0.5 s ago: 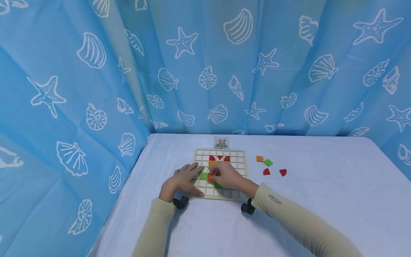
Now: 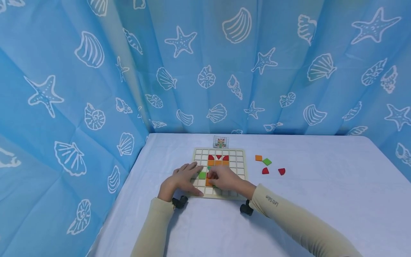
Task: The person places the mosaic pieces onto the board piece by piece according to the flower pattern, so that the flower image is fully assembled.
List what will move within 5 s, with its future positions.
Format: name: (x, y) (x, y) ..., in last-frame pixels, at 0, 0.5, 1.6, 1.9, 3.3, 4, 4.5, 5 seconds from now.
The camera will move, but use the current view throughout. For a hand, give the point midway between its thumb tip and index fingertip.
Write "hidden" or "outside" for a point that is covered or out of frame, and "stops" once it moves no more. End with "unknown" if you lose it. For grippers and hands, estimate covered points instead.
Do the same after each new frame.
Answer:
red quarter-circle tile: (282, 171) (282, 171) (282, 171) (282, 171) (284, 170) (248, 168) (224, 173) (202, 178)
right hand: (211, 179) (211, 182) (261, 164) (278, 165) (281, 171) (250, 169) (225, 173) (205, 178)

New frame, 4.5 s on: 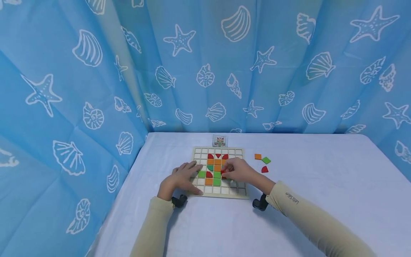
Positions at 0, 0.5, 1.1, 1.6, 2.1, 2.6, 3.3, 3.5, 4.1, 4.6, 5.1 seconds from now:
red quarter-circle tile: (223, 172) (201, 177) (201, 180) stops
right hand: (224, 172) (204, 177) (202, 178) (202, 179) (210, 174) (233, 166) (256, 155) stops

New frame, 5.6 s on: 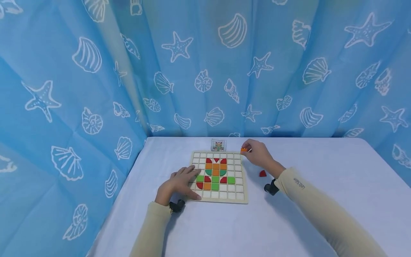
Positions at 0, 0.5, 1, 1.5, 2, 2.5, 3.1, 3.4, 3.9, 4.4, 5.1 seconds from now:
orange square tile: (243, 151) (230, 163) (224, 181) (223, 186) stops
red quarter-circle tile: (263, 173) (263, 173) (263, 173) (263, 173) (263, 173) (263, 173) (263, 173) (262, 173) (261, 170) (259, 167) (241, 178)
right hand: (243, 150) (231, 162) (226, 180) (224, 182) (224, 184) (244, 168) (266, 167) (264, 171) (262, 172) (258, 168) (242, 175)

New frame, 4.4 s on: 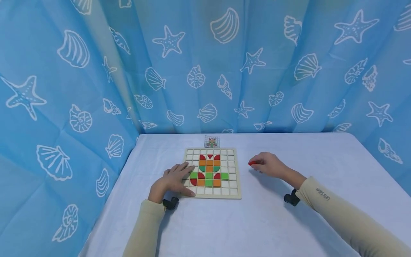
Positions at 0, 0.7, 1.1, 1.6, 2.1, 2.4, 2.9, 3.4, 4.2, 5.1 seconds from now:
red quarter-circle tile: (252, 163) (234, 175) (228, 183) stops
right hand: (252, 164) (236, 171) (230, 178) (227, 180) (226, 182) (227, 184) (226, 181) (226, 181) (252, 154) (258, 159)

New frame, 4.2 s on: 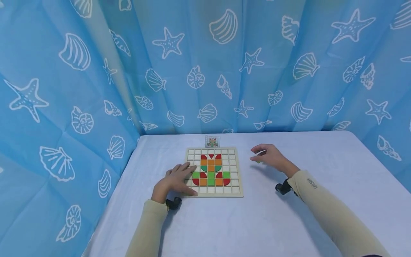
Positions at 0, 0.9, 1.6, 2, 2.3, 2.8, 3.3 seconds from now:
green square tile: (261, 162) (258, 159) (258, 157) (247, 152) (230, 159) (215, 181) hidden
right hand: (252, 153) (258, 158) (259, 154) (245, 151) (230, 157) (215, 178) unknown

